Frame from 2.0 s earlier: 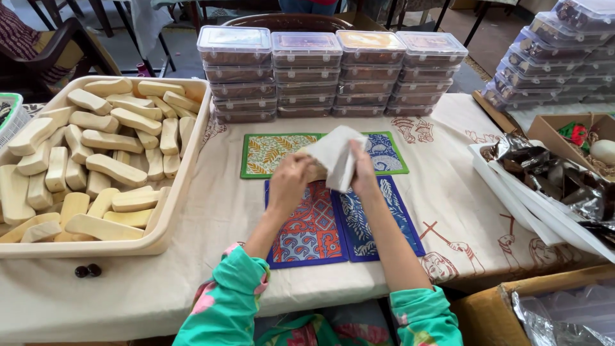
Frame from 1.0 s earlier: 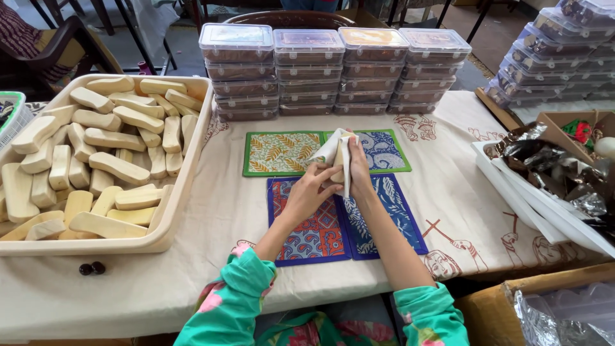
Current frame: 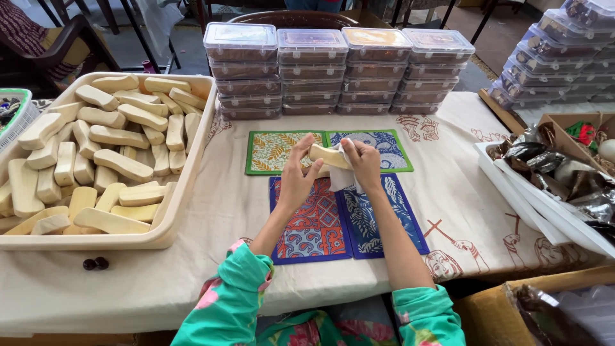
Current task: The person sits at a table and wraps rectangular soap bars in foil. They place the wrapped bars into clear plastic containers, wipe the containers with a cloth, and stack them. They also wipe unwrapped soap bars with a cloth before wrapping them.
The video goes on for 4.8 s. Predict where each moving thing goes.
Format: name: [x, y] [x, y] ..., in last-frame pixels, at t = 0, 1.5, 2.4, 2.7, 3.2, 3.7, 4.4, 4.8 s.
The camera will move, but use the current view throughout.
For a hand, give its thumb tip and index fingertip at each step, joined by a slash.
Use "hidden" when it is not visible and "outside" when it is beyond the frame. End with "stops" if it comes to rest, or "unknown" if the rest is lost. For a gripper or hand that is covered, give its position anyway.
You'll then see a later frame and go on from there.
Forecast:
white wiping cloth: [343, 175] [351, 148] [343, 146] [320, 155] [326, 167] [327, 151] [354, 144] [365, 136]
cream soap bar: [330, 156] [346, 166] [339, 163] [334, 160] [302, 149] [339, 157] [304, 148] [301, 150]
cream soap bar: hidden hidden hidden hidden hidden [324, 166] [324, 166] [319, 154]
left hand: [322, 159]/[311, 137] [335, 184]/[334, 158] [321, 175]/[321, 160] [333, 190]/[322, 149] [319, 175]/[277, 130] [338, 182]/[324, 144] [306, 160]/[293, 146] [314, 169]/[310, 155]
right hand: [346, 138]/[345, 146] [371, 132]/[360, 137] [355, 134]/[349, 134] [339, 138]/[332, 141] [322, 147]/[317, 148] [345, 137]/[342, 137] [371, 131]/[362, 132] [392, 131]/[382, 124]

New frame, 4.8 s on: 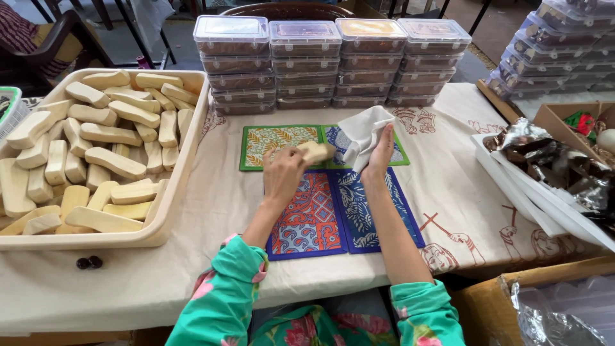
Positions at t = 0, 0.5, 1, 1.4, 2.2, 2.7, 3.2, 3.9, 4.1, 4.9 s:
white wiping cloth: [363, 133] [337, 142] [324, 160] [349, 142] [343, 148] [334, 149] [324, 163] [348, 146] [325, 162] [411, 137]
cream soap bar: [315, 153] [340, 156] [300, 140] [351, 164] [323, 146] [331, 156] [321, 158] [339, 162] [327, 144] [319, 159]
left hand: [312, 167]/[308, 153] [333, 179]/[334, 162] [317, 162]/[279, 121] [330, 176]/[331, 162] [312, 156]/[297, 132] [334, 178]/[328, 158] [322, 165]/[306, 132] [334, 186]/[333, 163] [328, 174]/[319, 143] [311, 172]/[320, 159]
right hand: [391, 127]/[380, 119] [356, 133]/[350, 127] [318, 141]/[312, 143] [368, 127]/[359, 134] [343, 132]/[337, 135] [342, 137]/[334, 142] [326, 140]/[320, 147] [350, 136]/[347, 137] [330, 139]/[329, 139] [414, 127]/[431, 118]

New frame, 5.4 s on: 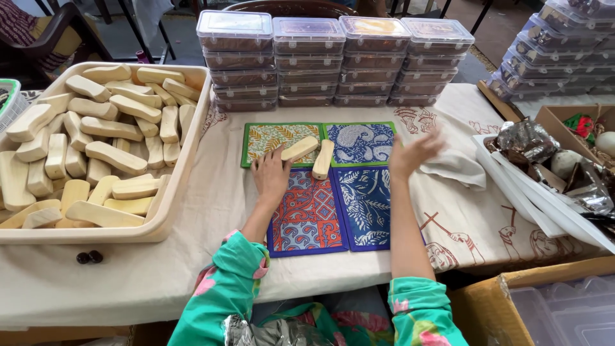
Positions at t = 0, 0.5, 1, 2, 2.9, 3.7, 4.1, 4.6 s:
cream soap bar: [299, 149] [309, 152] [313, 156] [321, 157] [317, 155] [319, 157] stops
left hand: [292, 159]/[282, 143] [296, 163]/[291, 137] [298, 161]/[296, 142] [313, 176]/[310, 155] [309, 173]/[296, 150] [309, 176]/[305, 145] [310, 176]/[306, 151] [312, 176]/[307, 151]
right hand: [396, 133]/[437, 126] [329, 159]/[338, 134] [336, 173]/[337, 157] [340, 148]/[324, 144] [323, 175]/[329, 138] [326, 175]/[325, 149] [322, 176]/[327, 139] outside/[233, 333]

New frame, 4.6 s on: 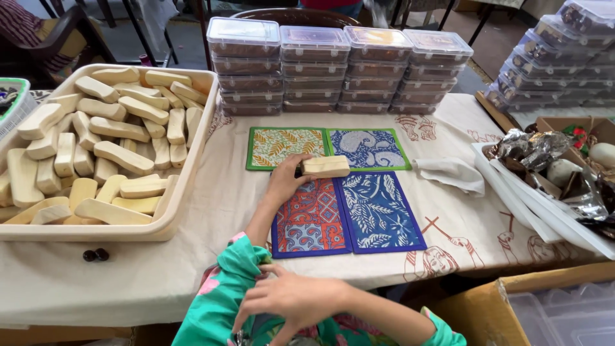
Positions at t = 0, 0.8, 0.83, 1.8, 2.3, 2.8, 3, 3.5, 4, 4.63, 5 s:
silver and brown foil sheet: [293, 341] [257, 211] [264, 194] [320, 148] [314, 167] [297, 141] [279, 166] [279, 163] [335, 150] [304, 133] [259, 134]
left hand: [314, 179]/[310, 155] [314, 179]/[308, 158] [314, 179]/[307, 160] [300, 163]/[291, 146] [292, 148]/[289, 139] [307, 151]/[285, 123] [313, 156]/[282, 131] [302, 162]/[289, 142] [318, 164]/[317, 148] [321, 162]/[319, 157] [294, 149]/[291, 146]
right hand: outside/[237, 331] [319, 173]/[315, 166] [327, 154]/[324, 149] [371, 141]/[370, 137] [365, 143]/[363, 140] [359, 143]/[348, 122] [346, 157]/[344, 118] [300, 190]/[295, 168] [360, 138]/[362, 130] [349, 136]/[351, 126] [328, 183]/[326, 154]

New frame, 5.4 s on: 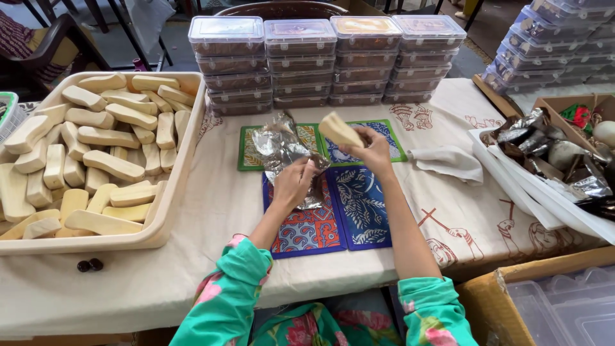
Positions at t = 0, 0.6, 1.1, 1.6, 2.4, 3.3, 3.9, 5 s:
cream soap bar: [344, 129] [309, 173] [319, 171] [324, 172] [318, 179] [319, 177] [326, 169] [331, 171]
cream soap bar: [338, 136] [305, 180] [318, 180] [322, 181] [320, 189] [320, 187] [327, 179] [333, 181]
silver and brown foil sheet: [286, 159] [295, 159] [297, 165] [306, 168] [311, 160] [316, 156] [317, 162] [315, 154]
left hand: [312, 167]/[312, 169] [333, 198]/[326, 170] [312, 200]/[300, 166] [300, 192]/[291, 164] [305, 198]/[308, 175] [306, 197]/[309, 175] [315, 189]/[316, 166] [316, 195]/[314, 191]
right hand: [340, 149]/[352, 130] [324, 189]/[308, 170] [330, 188]/[321, 169] [333, 188]/[329, 167] [328, 166]/[326, 158] [342, 151]/[345, 149] [347, 158]/[336, 156] [338, 188]/[334, 157]

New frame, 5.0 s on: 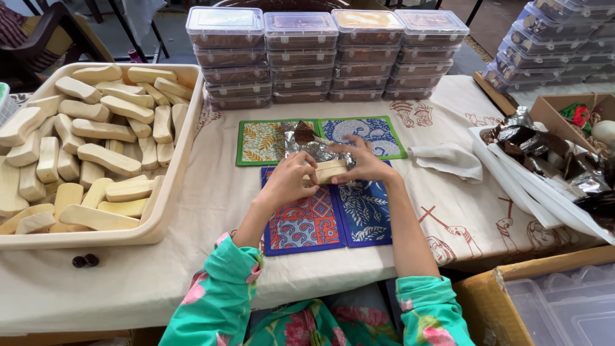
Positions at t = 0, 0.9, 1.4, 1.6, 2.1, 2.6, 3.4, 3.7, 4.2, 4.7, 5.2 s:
silver and brown foil sheet: [312, 149] [312, 154] [307, 156] [307, 155] [306, 150] [308, 156] [307, 157] [310, 162] [303, 168] [307, 159] [302, 159]
left hand: [313, 190]/[311, 186] [310, 185]/[305, 167] [305, 169]/[301, 163] [304, 165]/[300, 163] [325, 182]/[315, 167] [318, 187]/[315, 165] [315, 177]/[311, 158] [304, 160]/[296, 144] [295, 150]/[298, 146] [319, 127]/[313, 122] [288, 140]/[256, 118]
right hand: [335, 183]/[332, 152] [334, 180]/[328, 161] [331, 163]/[331, 158] [331, 159]/[334, 164] [331, 158]/[329, 160] [332, 151]/[336, 149] [324, 182]/[317, 153] [323, 181]/[316, 156] [325, 178]/[315, 157] [326, 178]/[316, 157] [323, 183]/[316, 156]

